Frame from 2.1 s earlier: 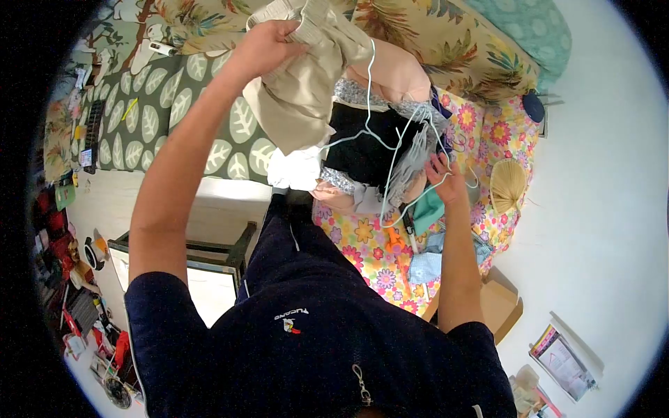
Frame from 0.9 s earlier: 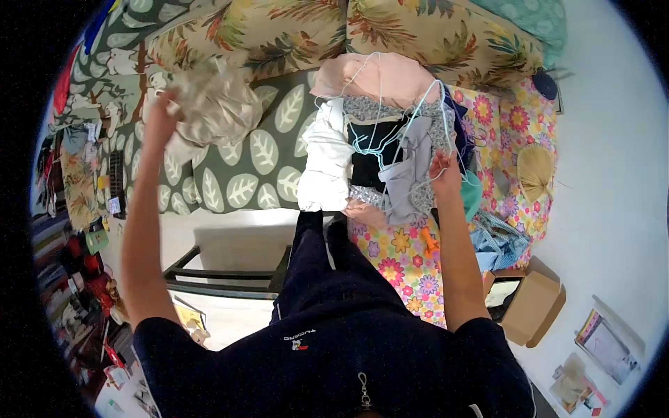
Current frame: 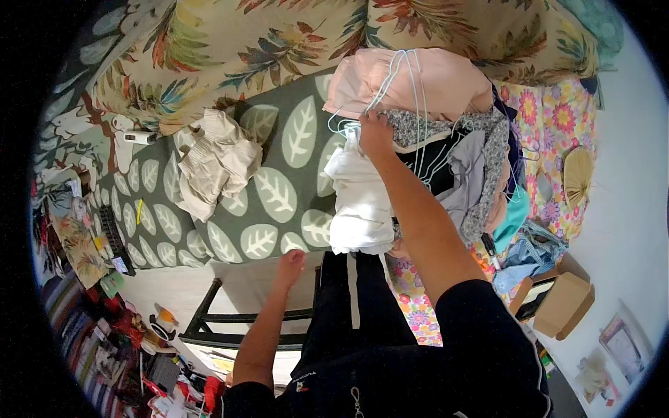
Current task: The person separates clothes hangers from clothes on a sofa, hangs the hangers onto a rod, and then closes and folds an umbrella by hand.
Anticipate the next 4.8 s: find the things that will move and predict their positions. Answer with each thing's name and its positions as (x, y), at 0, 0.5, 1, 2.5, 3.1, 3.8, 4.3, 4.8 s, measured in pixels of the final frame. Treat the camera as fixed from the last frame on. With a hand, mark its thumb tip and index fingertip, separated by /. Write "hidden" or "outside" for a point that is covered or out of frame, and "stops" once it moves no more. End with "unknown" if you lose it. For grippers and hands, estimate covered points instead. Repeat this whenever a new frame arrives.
bunch of light blue hangers: (397, 104) (394, 118) (390, 110) (315, 260) (317, 298) outside (198, 341) (345, 320)
bunch of light blue hangers: (431, 167) (431, 167) (431, 167) (430, 174) (553, 207) (570, 381) (578, 331) (515, 347)
black garment with cream lining: (429, 165) (429, 165) (429, 165) (429, 165) (477, 236) outside (419, 364) (455, 407)
lavender-grey garment: (463, 178) (463, 178) (463, 178) (463, 178) (513, 241) (538, 353) (533, 299) (523, 301)
left hand: (305, 257)/(305, 253) (343, 158)/(326, 140) (348, 142)/(349, 136) (307, 263)/(317, 267) (335, 300)/(306, 261) (482, 411)/outside (252, 346)/(233, 342) (459, 325)/(406, 321)
right hand: (365, 128)/(366, 119) (399, 143)/(400, 133) (461, 222)/(456, 208) (427, 196)/(435, 177) (567, 235)/(545, 246) unknown

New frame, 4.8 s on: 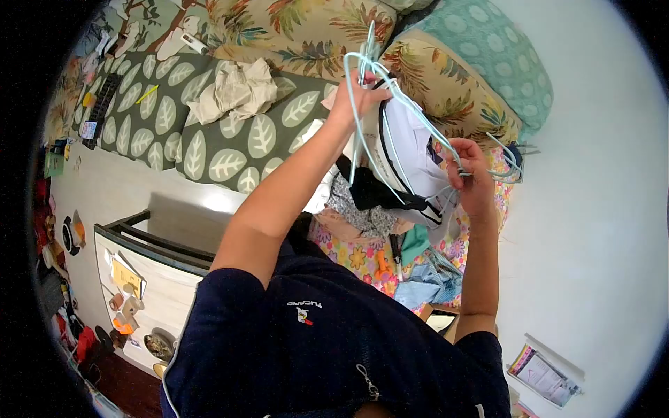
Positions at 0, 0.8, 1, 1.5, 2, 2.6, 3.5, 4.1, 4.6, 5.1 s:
bunch of light blue hangers: (366, 68) (310, 87) (350, 71) (335, 58) (337, 47) (280, 66) (383, 101) (372, 87) (352, 95) (369, 100)
bunch of light blue hangers: (408, 131) (446, 109) (432, 106) (413, 127) (407, 128) (413, 139) (417, 154) (424, 148) (455, 107) (391, 116)
black garment with cream lining: (378, 183) (368, 170) (371, 190) stops
lavender-grey garment: (413, 146) (399, 110) (399, 111) (389, 132) (383, 129) (368, 130) (397, 168) (401, 173) (401, 140) (401, 140)
left hand: (386, 94)/(373, 83) (347, 92)/(339, 86) (372, 65)/(370, 59) (366, 62)/(371, 70) (350, 57)/(345, 70) (293, 48)/(297, 58) (394, 112)/(391, 124) (393, 120)/(391, 127) (361, 87)/(372, 100) (389, 115)/(395, 114)
right hand: (467, 160)/(454, 144) (496, 153)/(483, 138) (488, 144)/(472, 130) (477, 146)/(459, 138) (473, 146)/(459, 145) (472, 164)/(467, 169) (480, 144)/(478, 155) (479, 155)/(475, 162) (490, 134)/(483, 134) (397, 117)/(398, 117)

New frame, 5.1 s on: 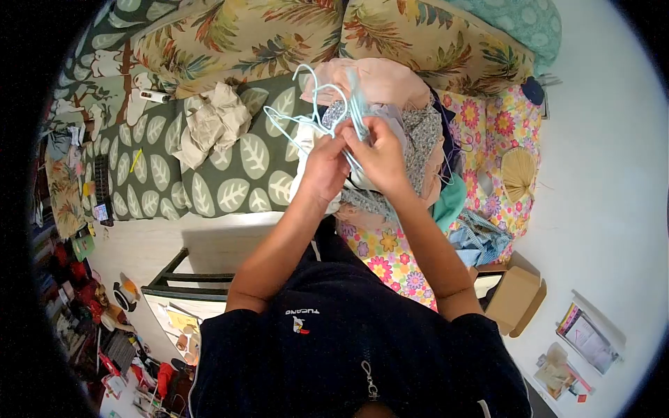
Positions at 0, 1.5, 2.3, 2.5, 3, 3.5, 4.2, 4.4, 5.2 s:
bunch of light blue hangers: (314, 120) (323, 168) (308, 172) (300, 174) (314, 176) (364, 117) (356, 120) (351, 121) (316, 140)
single light blue hanger: hidden (447, 168) (451, 120) (436, 121) (443, 149) (437, 162) (389, 186) (396, 171) (423, 153)
peach garment: (371, 82) (371, 82) (407, 133) (386, 122) (375, 112) (378, 114) (375, 103) (378, 105) (354, 126)
grey speckled garment: (418, 136) (418, 136) (339, 147) (313, 137) stops
left hand: (344, 131)/(355, 121) (309, 173)/(313, 185) (298, 173)/(302, 182) (297, 176)/(303, 180) (326, 179)/(335, 168) (386, 148)/(389, 141) (377, 141)/(377, 134) (362, 134)/(368, 139) (324, 136)/(332, 141)
right hand: (355, 129)/(361, 124) (429, 178)/(433, 171) (447, 151)/(450, 147) (463, 140)/(462, 141) (481, 192)/(475, 194) (471, 212)/(463, 214) (405, 239)/(399, 240) (410, 216)/(404, 218) (407, 170)/(403, 173)

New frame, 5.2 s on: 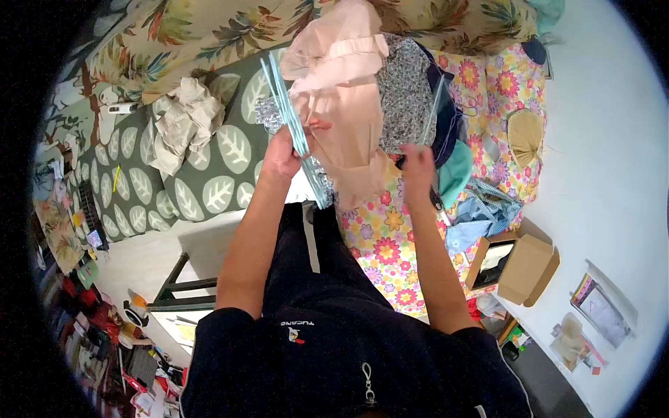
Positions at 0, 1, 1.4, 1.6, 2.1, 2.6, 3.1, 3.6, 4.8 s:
bunch of light blue hangers: (293, 125) (330, 167) (269, 141) (277, 147) (322, 179) (330, 193) (335, 180) (328, 164) (279, 146)
single light blue hanger: (429, 125) (422, 169) (427, 186) (392, 151) (372, 188) (346, 214) hidden hidden hidden
pink hanger: (311, 131) (367, 189) (326, 235) (293, 164) hidden hidden hidden hidden hidden
pair of purple hangers: (455, 113) (455, 113) (455, 113) (455, 113) (455, 113) (455, 113) (455, 113) (455, 113) (551, 35)
grey speckled garment: (406, 96) (406, 96) (406, 96) (406, 96) (406, 96) (406, 96) (406, 96) (406, 96) (382, 47)
navy pants with white piping: (447, 115) (447, 115) (447, 115) (447, 115) (447, 115) (447, 115) (447, 115) (447, 115) (526, 149)
left hand: (302, 119)/(313, 123) (329, 151)/(337, 156) (286, 143)/(302, 140) (318, 171)/(327, 149) (336, 196)/(349, 174) (331, 179)/(356, 175) (344, 171)/(362, 171) (319, 178)/(319, 191) (324, 152)/(322, 130)
right hand: (411, 148)/(406, 151) (426, 172)/(413, 179) (441, 189)/(431, 197) (391, 188)/(379, 193) (370, 200)/(357, 197) (357, 223)/(350, 216) (372, 220)/(366, 214) (453, 140)/(454, 140) (565, 82)/(552, 89)

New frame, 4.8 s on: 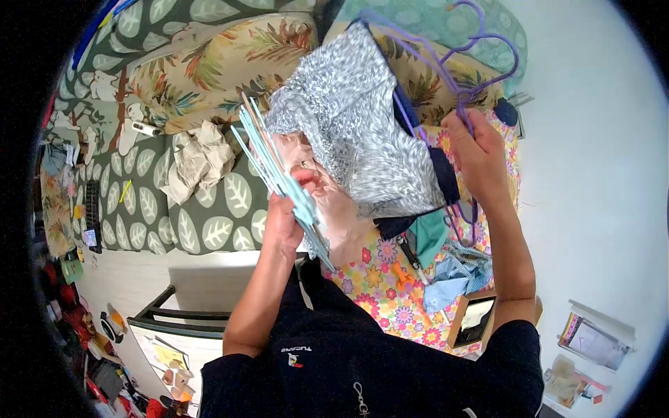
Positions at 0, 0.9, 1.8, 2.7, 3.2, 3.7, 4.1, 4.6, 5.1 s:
bunch of light blue hangers: (282, 178) (320, 140) (149, 148) (359, 134) (300, 139) (168, 117) (150, 128) (332, 203) (321, 220)
pair of purple hangers: (450, 94) (389, 128) (458, 183) (449, 182) (431, 208) (461, 224) (516, 248) (375, 190) (325, 209)
grey speckled garment: (350, 120) (345, 168) (302, 158) (237, 182) stops
navy pants with white piping: (434, 172) (377, 160) (400, 172) (385, 127) (373, 155) (308, 185) (286, 166) (280, 157) (280, 157)
left hand: (310, 185)/(310, 172) (345, 162)/(342, 157) (129, 127)/(134, 127) (381, 175)/(380, 145) (324, 169)/(323, 159) (188, 129)/(185, 121) (152, 111)/(156, 101) (332, 183)/(347, 186) (325, 208)/(328, 208)
right hand: (452, 122)/(451, 130) (386, 167)/(388, 178) (452, 190)/(456, 190) (484, 200)/(469, 208) (457, 202)/(445, 208) (471, 226)/(468, 227) (513, 257)/(512, 260) (382, 217)/(383, 217) (345, 242)/(345, 241)

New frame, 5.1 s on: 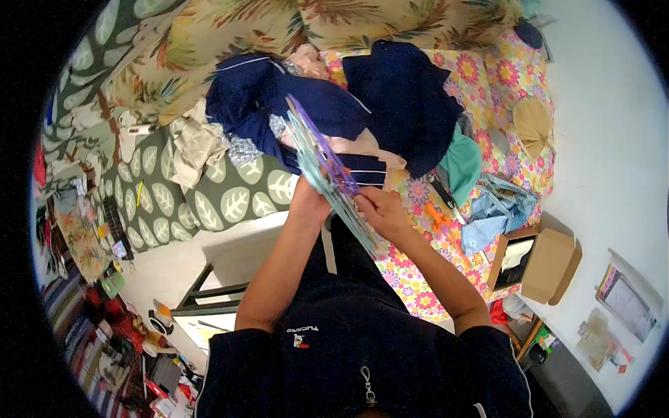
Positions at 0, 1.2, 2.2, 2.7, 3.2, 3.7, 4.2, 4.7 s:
bunch of light blue hangers: (326, 178) (342, 147) (285, 169) (288, 169) (275, 186) (245, 200) (272, 163) (286, 178)
pair of purple hangers: (329, 162) (351, 146) hidden hidden hidden hidden hidden hidden
single purple hanger: hidden hidden hidden (350, 112) (333, 116) (346, 123) (320, 146) (357, 136)
navy shirt: (406, 102) (406, 102) (402, 98) (374, 102) (354, 99) (330, 81) (306, 98) (339, 104)
left hand: (327, 162)/(332, 161) (345, 153)/(351, 148) (260, 181)/(269, 179) (267, 176)/(276, 172) (255, 190)/(263, 187) (237, 208)/(242, 207) (308, 186)/(303, 181) (309, 204)/(310, 195)
right hand: (357, 199)/(358, 197) (367, 193)/(363, 186) (432, 130)/(449, 134) (374, 164)/(380, 154) (332, 126)/(339, 119) (341, 108)/(342, 112) (308, 142)/(309, 146) (366, 97)/(363, 102)

